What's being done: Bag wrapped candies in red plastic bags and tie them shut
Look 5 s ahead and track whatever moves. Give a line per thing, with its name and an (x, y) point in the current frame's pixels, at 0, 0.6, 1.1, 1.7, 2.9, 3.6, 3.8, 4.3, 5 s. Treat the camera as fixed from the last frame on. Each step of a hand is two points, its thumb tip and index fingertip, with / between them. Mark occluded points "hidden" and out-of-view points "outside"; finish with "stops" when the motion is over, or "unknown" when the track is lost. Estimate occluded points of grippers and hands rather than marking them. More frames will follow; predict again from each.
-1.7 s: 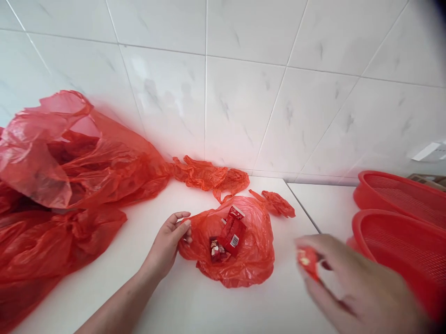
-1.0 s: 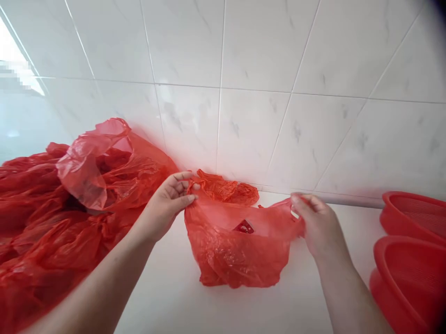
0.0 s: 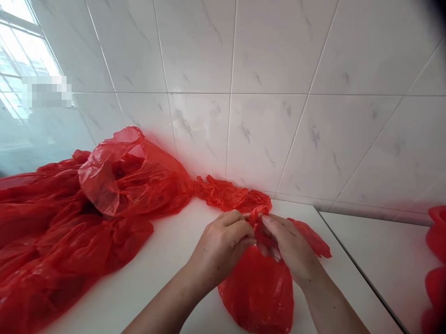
red plastic bag: (256, 286) (257, 282) (263, 276) (263, 283) (45, 255) stops
red plastic bag: (311, 238) (311, 238) (311, 238) (311, 238) (283, 228) (246, 227) (255, 241) (255, 266) (266, 251)
left hand: (248, 237)/(252, 242) (243, 233)/(243, 239) (236, 296)/(234, 308) (237, 272)/(262, 253) (216, 244)/(215, 225) (200, 218)/(201, 220) (221, 239)/(224, 241) (249, 293)/(247, 284) (229, 242)/(223, 253)
right hand: (262, 216)/(266, 242) (262, 230)/(249, 223) (272, 225)/(266, 225) (286, 226)/(290, 225) (283, 237)/(282, 227) (289, 220)/(292, 218) (278, 216)/(278, 216) (262, 233)/(259, 218) (307, 209)/(310, 203)

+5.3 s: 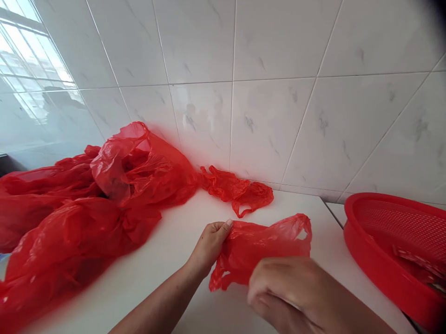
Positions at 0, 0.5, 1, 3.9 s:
red plastic bag: (261, 246) (249, 246) (254, 254) (250, 256)
left hand: (236, 222)/(228, 241) (223, 219)/(225, 215) (215, 262)/(235, 245) (227, 279)/(226, 300)

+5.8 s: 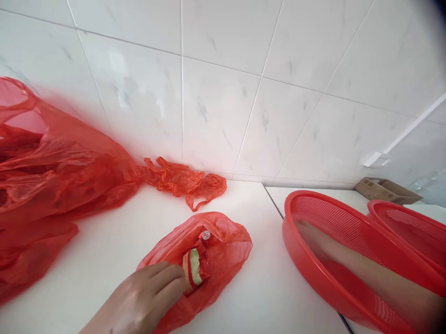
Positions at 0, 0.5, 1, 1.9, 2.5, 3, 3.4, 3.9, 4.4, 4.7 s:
red plastic bag: (201, 262) (196, 272) (190, 286) (178, 253) (195, 295) (209, 271) (206, 268) (214, 258) (219, 266) (136, 255)
red candy packet with white spots: hidden (305, 210) (175, 267) hidden hidden hidden hidden hidden hidden hidden

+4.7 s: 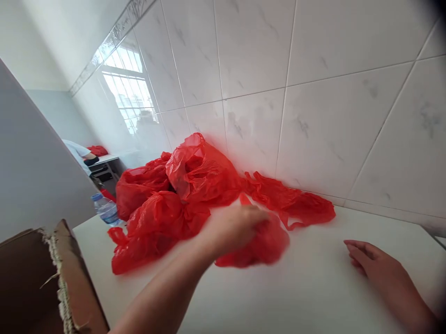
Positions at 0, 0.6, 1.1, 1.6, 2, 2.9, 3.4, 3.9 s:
red plastic bag: (259, 241) (158, 204) (160, 203) hidden hidden hidden hidden hidden
red plastic bag: (305, 207) (305, 207) (302, 207) (314, 230) (296, 223) (290, 235) (286, 246) (313, 260)
left hand: (249, 226)/(270, 224) (181, 194)/(169, 184) (276, 221)/(291, 217) (308, 209)/(312, 220) (242, 194)/(244, 198) (236, 209)/(230, 203) unknown
right hand: (348, 248)/(346, 246) (348, 247)/(345, 244) (340, 247)/(335, 246) (314, 239)/(325, 224) (340, 243)/(343, 233) (322, 265)/(309, 232) (356, 292)/(332, 283) (404, 286)/(371, 266)

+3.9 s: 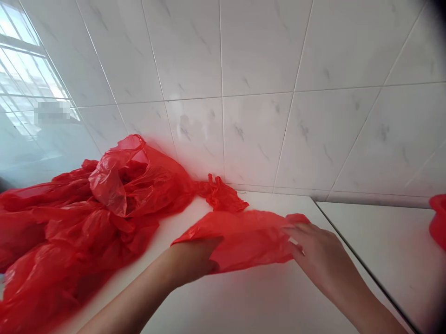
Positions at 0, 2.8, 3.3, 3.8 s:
left hand: (221, 258)/(224, 232) (209, 225)/(215, 218) stops

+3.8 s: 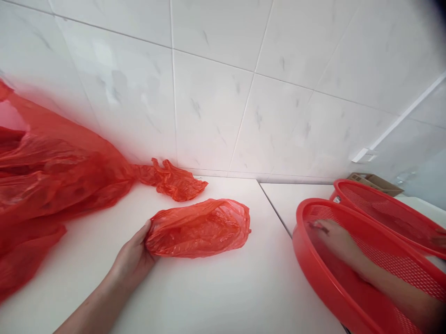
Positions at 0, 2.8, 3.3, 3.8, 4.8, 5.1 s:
red plastic bag: (199, 229) (200, 229) (199, 228) (199, 228) (195, 217) (203, 232)
left hand: (154, 224)/(164, 216) (153, 218)/(169, 212) (151, 219)/(167, 213) (153, 219)/(168, 213) (160, 162)/(161, 162) (182, 168)/(186, 170)

